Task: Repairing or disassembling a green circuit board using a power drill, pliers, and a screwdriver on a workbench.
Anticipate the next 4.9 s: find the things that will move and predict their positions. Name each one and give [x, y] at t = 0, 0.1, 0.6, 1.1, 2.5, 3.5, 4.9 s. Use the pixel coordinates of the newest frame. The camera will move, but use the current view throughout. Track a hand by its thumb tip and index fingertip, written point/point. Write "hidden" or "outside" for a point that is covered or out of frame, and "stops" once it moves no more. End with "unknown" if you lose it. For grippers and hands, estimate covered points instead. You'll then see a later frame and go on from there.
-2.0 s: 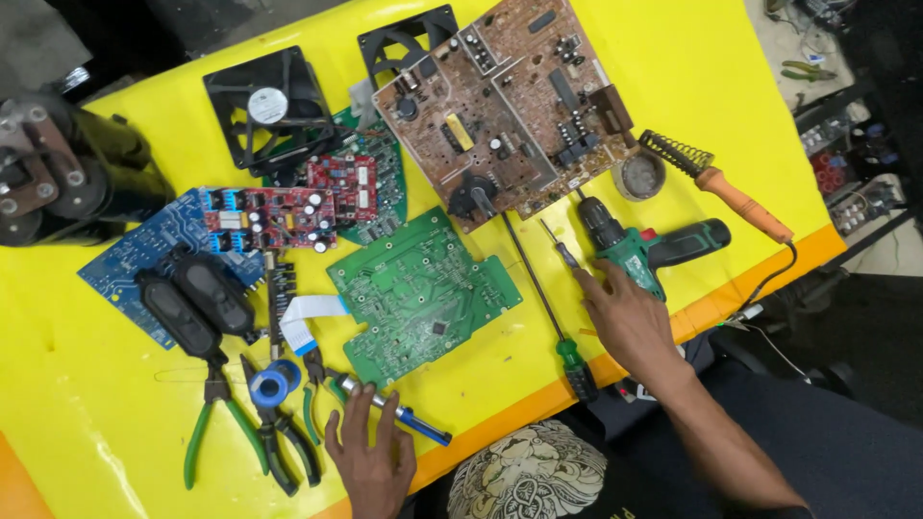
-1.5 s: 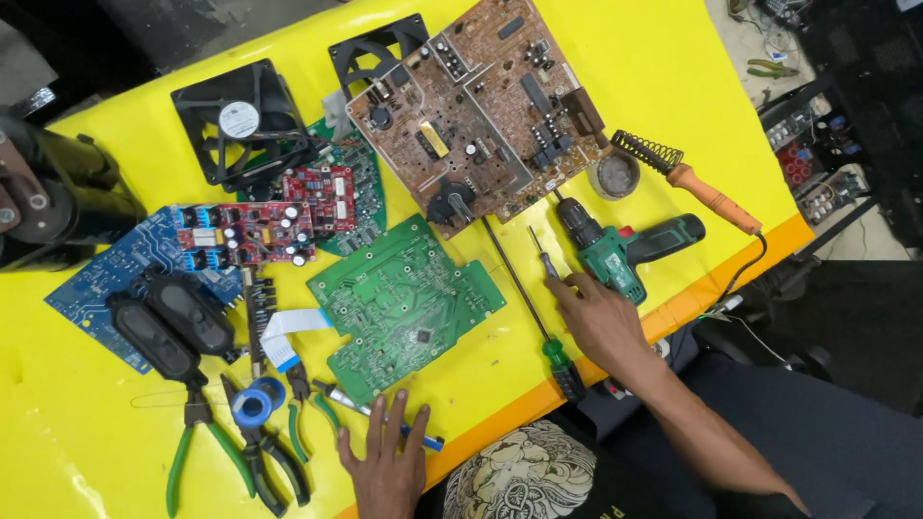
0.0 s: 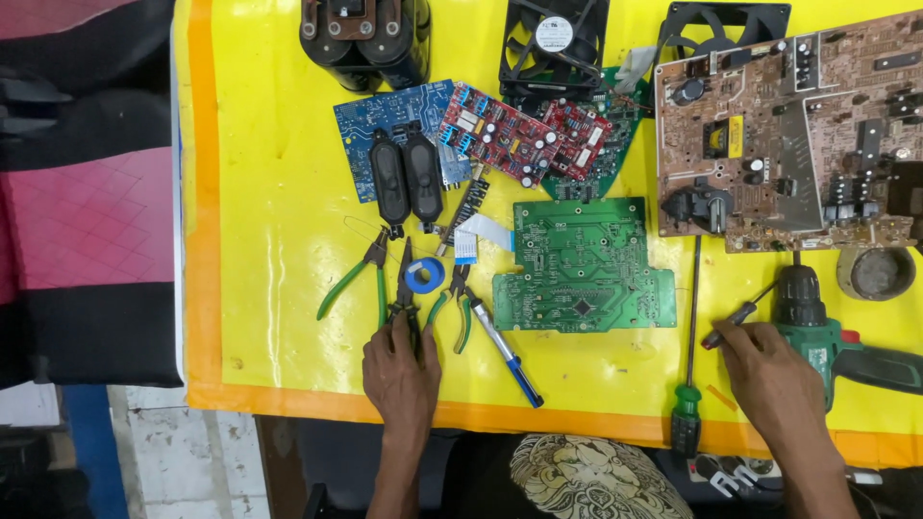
black long-nose pliers: [405, 300] [404, 301] [403, 312] [404, 318] [713, 352] [730, 339] [754, 319]
small precision screwdriver: [738, 314] [739, 314] [757, 311] [757, 315] [720, 308] [720, 308] [706, 327]
left hand: [428, 327]/[400, 316] [426, 336]/[393, 320] [425, 354]/[380, 328] [432, 353]/[390, 333] [619, 414]/[602, 364] [433, 324]/[424, 315] [397, 313]/[362, 306]
right hand: [725, 352]/[719, 322] [724, 352]/[718, 322] [729, 354]/[718, 330] [716, 361]/[718, 340] [688, 356]/[702, 317] [718, 363]/[741, 315] [709, 352]/[723, 340]

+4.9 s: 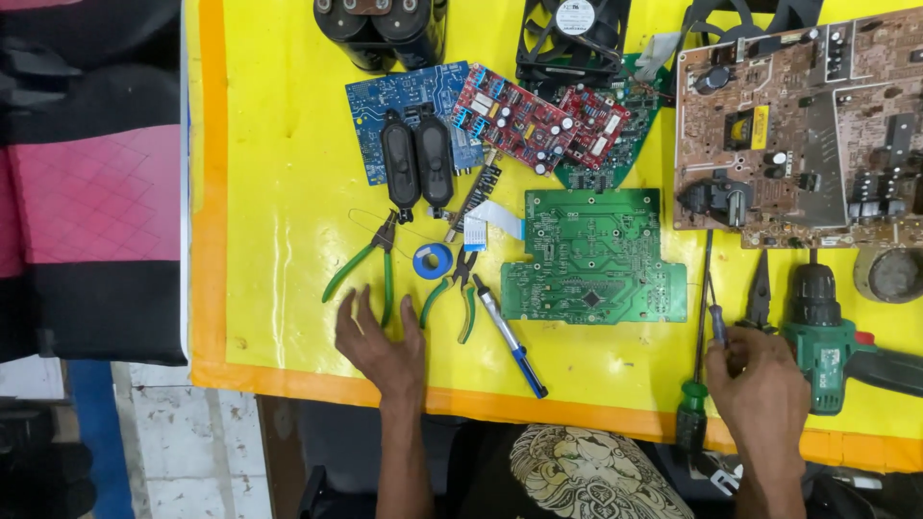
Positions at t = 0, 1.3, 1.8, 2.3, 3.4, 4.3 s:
large green-handled bent-nose pliers: [376, 254] [335, 295] [365, 322] [392, 306] [548, 279] [547, 282]
small precision screwdriver: [717, 320] [800, 328] [783, 334] [794, 330] [726, 296] [718, 288]
left hand: [403, 296]/[368, 288] [337, 335]/[278, 321] [359, 354]/[315, 298] [382, 329]/[334, 294] [540, 301]/[503, 281] [544, 313]/[499, 277]
right hand: [716, 347]/[730, 336] [793, 348]/[818, 338] [767, 342]/[781, 333] [741, 328]/[744, 317] [652, 279]/[650, 270] [649, 278]/[642, 270]

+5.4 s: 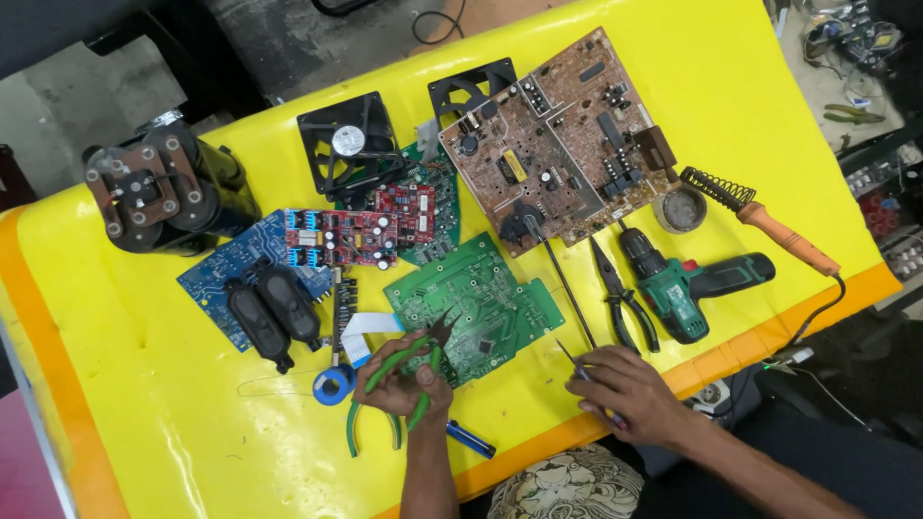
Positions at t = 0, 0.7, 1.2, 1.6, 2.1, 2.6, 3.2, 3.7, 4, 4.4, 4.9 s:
large green-handled bent-nose pliers: [424, 349] [423, 350] [420, 350] [421, 357] [431, 365] [432, 368] [441, 357] [437, 355] [430, 355] [416, 342] [411, 341]
small precision screwdriver: [583, 372] [619, 350] [524, 309] [518, 333] [521, 326] [528, 332] [518, 333] [518, 334] [518, 333] stops
long screwdriver with green and black handle: [588, 334] [612, 331] stops
left hand: [420, 368]/[379, 361] [415, 364]/[377, 355] [417, 354]/[373, 348] [416, 359]/[382, 345] [439, 369]/[402, 358] [433, 381]/[396, 368] [451, 379]/[405, 380] [446, 378]/[399, 379] [432, 376]/[384, 370] [440, 346]/[366, 339] [437, 333]/[369, 328]
right hand: [575, 401]/[566, 384] [623, 373]/[602, 344] [509, 312]/[500, 295] [497, 339]/[491, 317] [505, 332]/[496, 318] [514, 333]/[506, 324] [515, 339]/[499, 319] [507, 334]/[496, 315] stops

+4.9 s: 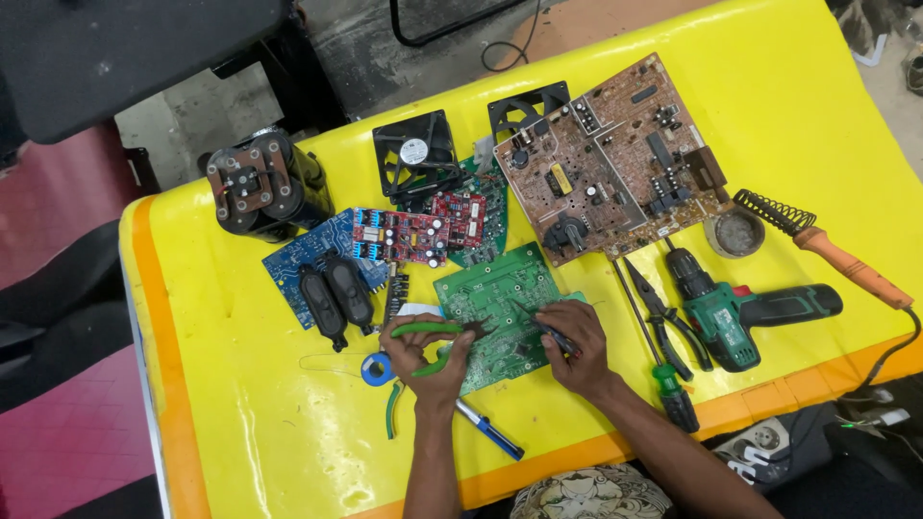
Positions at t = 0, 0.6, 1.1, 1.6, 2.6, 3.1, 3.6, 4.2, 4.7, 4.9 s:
large green-handled bent-nose pliers: [450, 336] [467, 316] [464, 333] [460, 334] stops
small precision screwdriver: [554, 334] [556, 335] [554, 332] [552, 333] [549, 333] [552, 334] [581, 338] [583, 339] [573, 337] [572, 319]
left hand: [475, 331]/[414, 320] [500, 320]/[426, 285] [478, 342]/[428, 320] [473, 339]/[428, 321] [465, 350]/[420, 332] [479, 339]/[427, 321] [462, 342]/[417, 324] [465, 341]/[429, 313] [464, 343]/[424, 320] [457, 341]/[416, 319]
right hand: [543, 337]/[535, 319] [546, 335]/[537, 316] [546, 337]/[537, 318] [546, 339]/[538, 321] [545, 341]/[538, 321] [545, 338]/[536, 321] [572, 338]/[561, 326] [574, 334]/[563, 327] [564, 334]/[557, 326] [564, 316]/[557, 309]

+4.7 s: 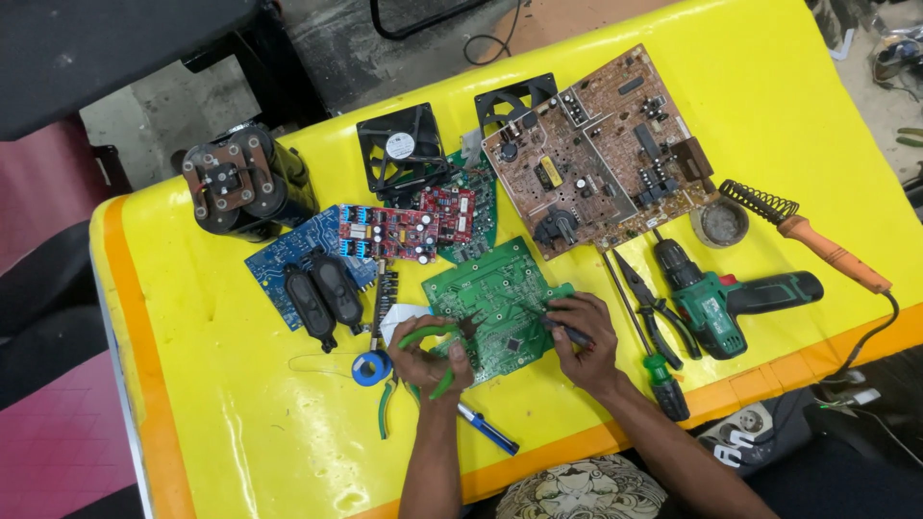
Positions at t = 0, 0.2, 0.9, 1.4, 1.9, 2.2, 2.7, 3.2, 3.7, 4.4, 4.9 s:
small precision screwdriver: [565, 329] [564, 311] [555, 289] [559, 299] [554, 298] [552, 300] [554, 303] stops
right hand: [556, 326]/[548, 318] [555, 308]/[548, 301] [549, 291]/[539, 285] [554, 296]/[543, 292] [553, 298]/[543, 294] [549, 298]/[540, 295] stops

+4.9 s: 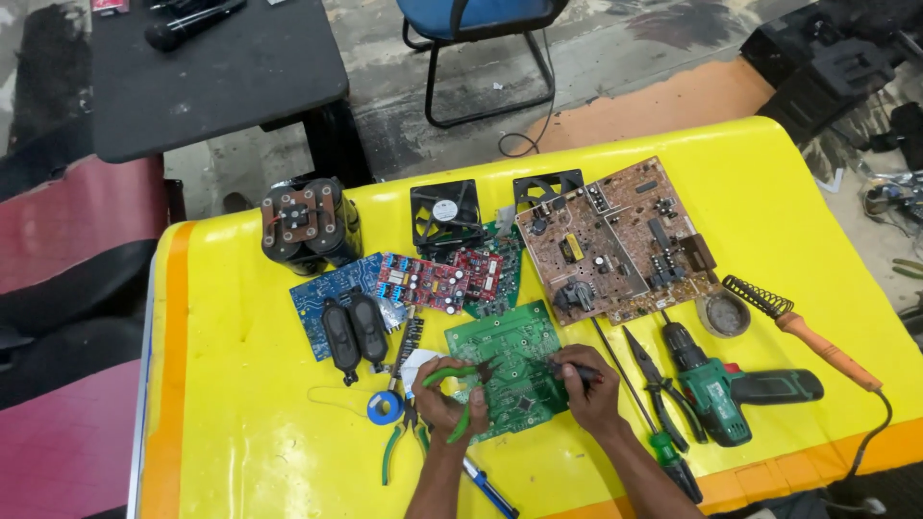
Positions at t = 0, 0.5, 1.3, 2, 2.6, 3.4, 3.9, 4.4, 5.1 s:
small precision screwdriver: [571, 369] [575, 373] [567, 367] [568, 369] [567, 367] [575, 367] [572, 374] [566, 366] [547, 380]
right hand: [568, 365]/[556, 357] [570, 366]/[558, 360] [565, 372]/[557, 356] [565, 369]/[554, 364] [563, 368]/[554, 361] [571, 366]/[562, 357] [568, 369]/[557, 364] [563, 370]/[555, 357] [540, 376]/[535, 372]

